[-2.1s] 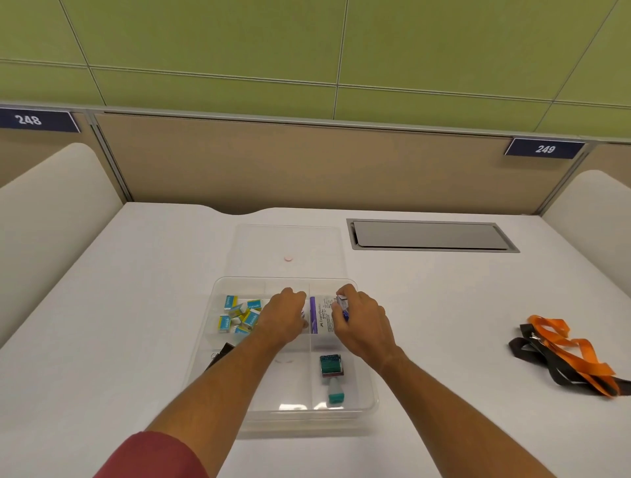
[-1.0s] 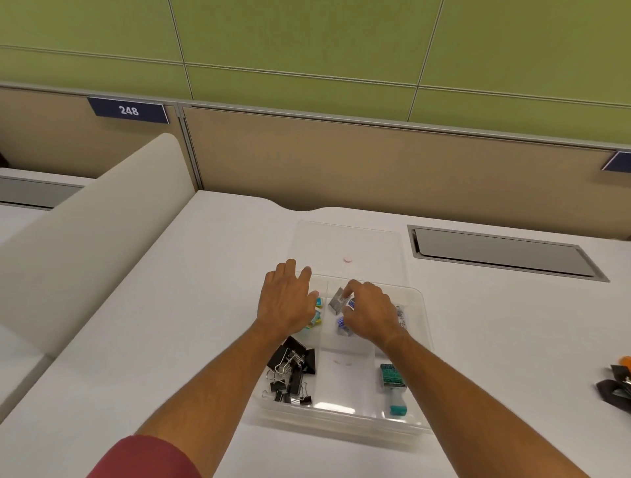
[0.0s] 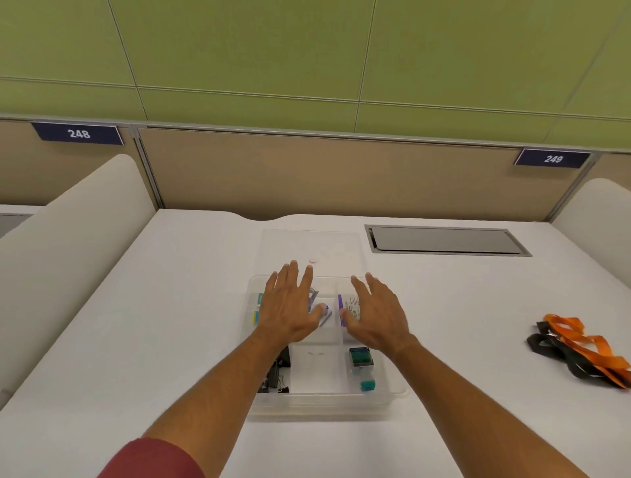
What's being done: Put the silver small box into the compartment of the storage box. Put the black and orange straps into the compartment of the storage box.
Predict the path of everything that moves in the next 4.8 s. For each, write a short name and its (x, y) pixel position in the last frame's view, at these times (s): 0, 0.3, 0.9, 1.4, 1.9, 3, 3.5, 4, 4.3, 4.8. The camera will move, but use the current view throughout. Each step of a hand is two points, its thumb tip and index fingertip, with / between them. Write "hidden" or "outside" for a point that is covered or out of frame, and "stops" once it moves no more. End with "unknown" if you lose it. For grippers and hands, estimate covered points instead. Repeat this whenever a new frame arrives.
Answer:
black lanyard strap: (567, 356) (567, 356) (567, 356) (567, 356) (567, 356) (621, 385) (617, 396) (577, 366) (557, 347) (473, 342)
orange lanyard strap: (586, 345) (586, 345) (586, 345) (586, 345) (568, 330) (608, 334) (608, 337) (563, 319) (522, 304) (442, 302)
left hand: (324, 300)/(308, 262) (373, 314)/(358, 271) (481, 344)/(463, 298) (530, 361)/(511, 315) (535, 358)/(514, 315) (614, 378)/(551, 337) (578, 379)/(563, 363) (522, 343)/(520, 328) (489, 321)/(478, 299) (400, 301)/(395, 293)
right hand: (339, 307)/(354, 275) (389, 322)/(412, 288) (502, 345)/(528, 315) (560, 351)/(582, 327) (572, 350)/(577, 334) (616, 325)/(614, 324) (614, 327)/(613, 325) (569, 306)/(567, 300) (526, 291)/(521, 286) (443, 281)/(440, 281)

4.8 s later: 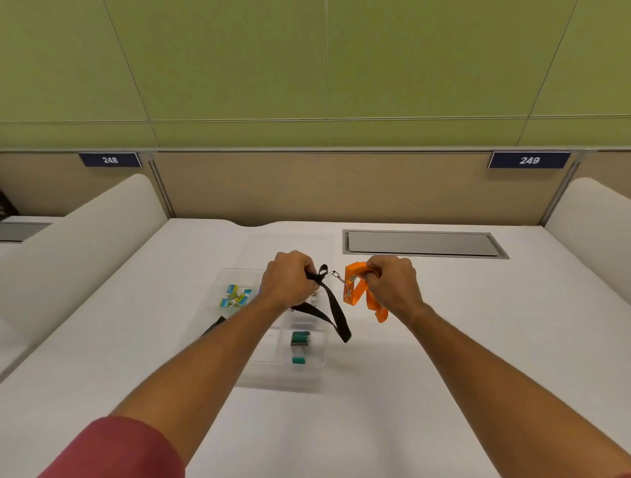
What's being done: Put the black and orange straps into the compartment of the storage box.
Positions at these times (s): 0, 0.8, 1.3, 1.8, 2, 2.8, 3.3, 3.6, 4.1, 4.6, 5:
black lanyard strap: (327, 304) (267, 321) (276, 337) (265, 333) stops
orange lanyard strap: (362, 288) (316, 292) (306, 297) (275, 305) (270, 320) (255, 339) (275, 334) (274, 335) (264, 334) (265, 335) (262, 342)
left hand: (317, 284)/(315, 277) (257, 299)/(259, 292) (270, 333)/(269, 323) (242, 312)/(240, 292) (227, 314)/(227, 291) (230, 316)/(227, 293) (242, 318)/(233, 288) (241, 320)/(232, 292) (240, 319)/(231, 291) (235, 319)/(226, 291) (230, 319)/(221, 292)
right hand: (362, 269)/(364, 269) (314, 271)/(320, 273) (300, 276)/(307, 276) (264, 286)/(273, 280) (255, 307)/(263, 303) (250, 325)/(255, 328) (285, 342)/(294, 322) (281, 344)/(289, 326) (264, 334)/(264, 332) (267, 315)/(270, 301) (259, 326)/(253, 326)

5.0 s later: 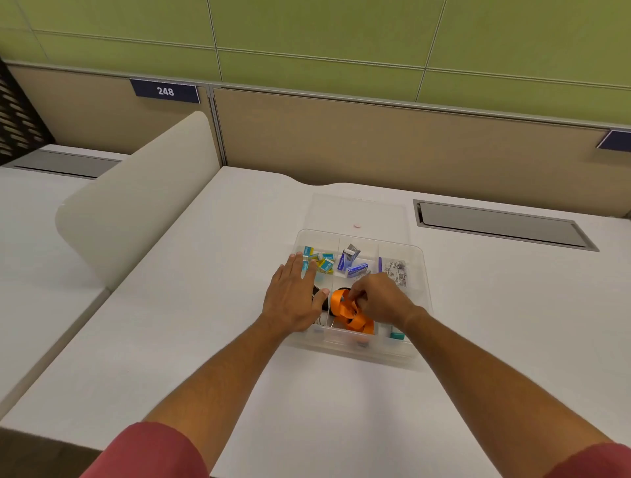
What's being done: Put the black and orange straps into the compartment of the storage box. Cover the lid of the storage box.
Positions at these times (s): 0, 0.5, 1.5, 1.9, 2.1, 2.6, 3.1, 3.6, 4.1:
clear plastic storage box lid: (357, 221) (357, 221) (357, 221) (357, 221) (357, 221) (357, 221) (359, 221) (361, 216) (364, 180)
left hand: (327, 286)/(312, 256) (326, 288)/(311, 258) (323, 281)/(308, 246) (332, 250)/(316, 215) (334, 239)/(319, 207) (325, 218)/(307, 205) (325, 212)/(309, 211) (316, 195)/(306, 198) (303, 160)/(307, 167)
right hand: (357, 296)/(347, 296) (356, 320)/(345, 299) (368, 283)/(390, 248) (374, 253)/(400, 224) (379, 241)/(403, 216) (381, 226)/(406, 214) (387, 222)/(403, 230) (414, 227)/(409, 218) (431, 190)/(428, 182)

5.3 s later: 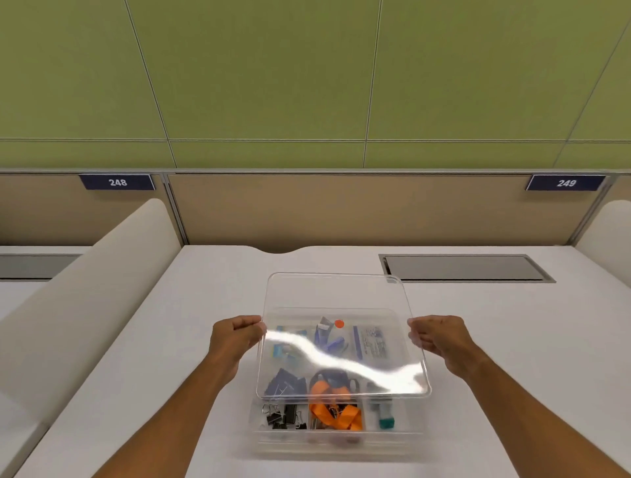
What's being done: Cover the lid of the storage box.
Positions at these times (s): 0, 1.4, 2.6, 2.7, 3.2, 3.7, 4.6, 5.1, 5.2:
clear plastic storage box lid: (340, 333) (335, 363) (336, 364) (335, 363) (335, 363) (334, 363) (336, 367) stops
left hand: (265, 330)/(260, 323) (262, 355)/(258, 358) (260, 426)/(251, 383) (260, 426)/(252, 382) (251, 387)/(251, 383) (254, 369)/(254, 368) (273, 304)/(270, 315) stops
right hand: (410, 325)/(411, 327) (402, 352)/(410, 361) (400, 423)/(413, 374) (400, 424)/(413, 374) (407, 380)/(415, 379) (405, 360)/(410, 362) (384, 302)/(389, 316) stops

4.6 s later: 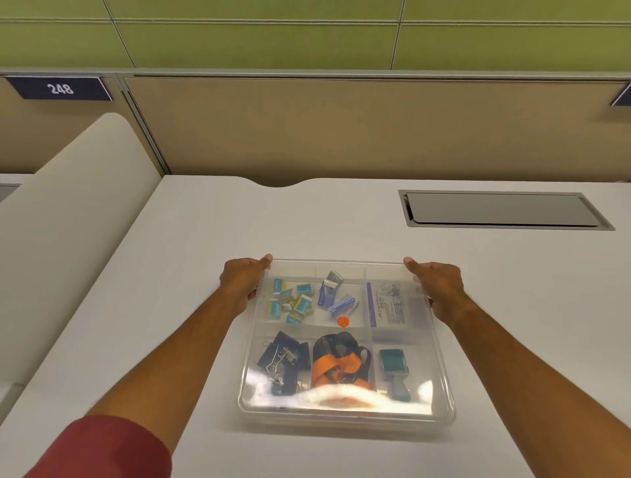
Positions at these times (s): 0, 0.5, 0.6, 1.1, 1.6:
left hand: (269, 254)/(266, 266) (272, 257)/(266, 266) (273, 257)/(266, 266) (265, 269)/(262, 277) (246, 338)/(246, 337)
right hand: (406, 256)/(410, 273) (406, 256)/(413, 274) (406, 257)/(412, 274) (417, 268)/(414, 277) (428, 329)/(431, 328)

